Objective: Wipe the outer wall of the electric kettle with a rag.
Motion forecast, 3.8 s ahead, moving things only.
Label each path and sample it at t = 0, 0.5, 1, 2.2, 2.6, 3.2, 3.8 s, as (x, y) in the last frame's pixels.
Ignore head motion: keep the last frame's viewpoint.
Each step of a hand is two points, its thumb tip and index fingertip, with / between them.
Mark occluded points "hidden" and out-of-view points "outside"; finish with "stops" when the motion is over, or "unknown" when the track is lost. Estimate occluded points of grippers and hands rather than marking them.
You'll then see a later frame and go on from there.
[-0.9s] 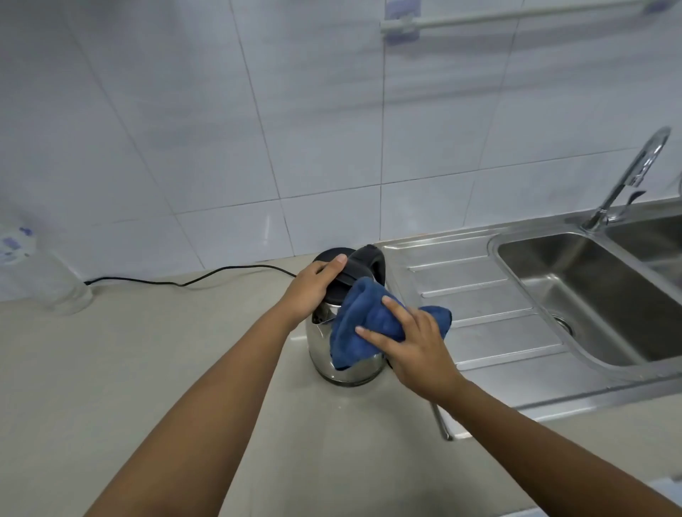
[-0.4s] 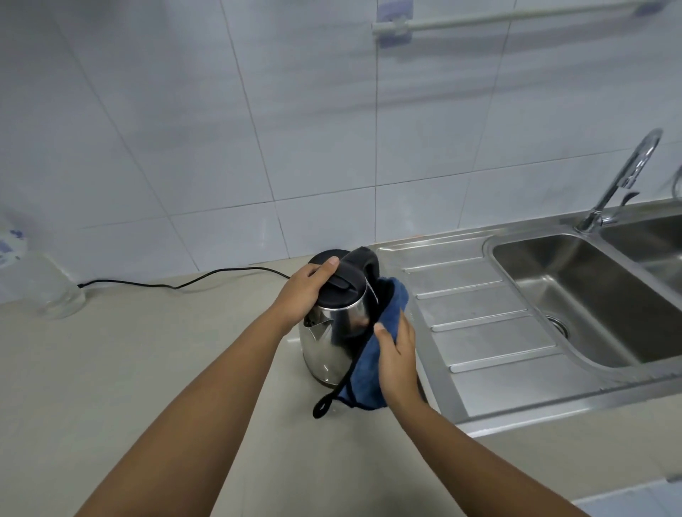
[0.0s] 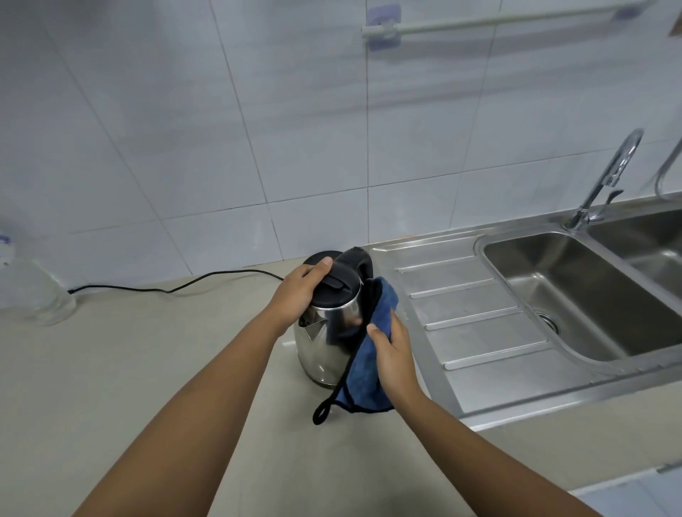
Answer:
stainless steel electric kettle: (332, 323) (337, 323) (328, 335) (322, 319) (323, 314) (330, 243) (325, 242)
blue rag with black trim: (371, 351) (431, 372) (432, 380) stops
left hand: (332, 258)/(335, 276) (331, 256)/(333, 274) (314, 267)/(316, 285) (273, 260)/(276, 267) (270, 253)/(265, 271) (276, 199)/(270, 224) (279, 201)/(272, 222)
right hand: (368, 327)/(375, 308) (408, 355)/(409, 325) (305, 391)/(366, 336) (358, 309)/(361, 315) (366, 296)/(360, 303) (361, 218)/(348, 228) (357, 222)/(341, 229)

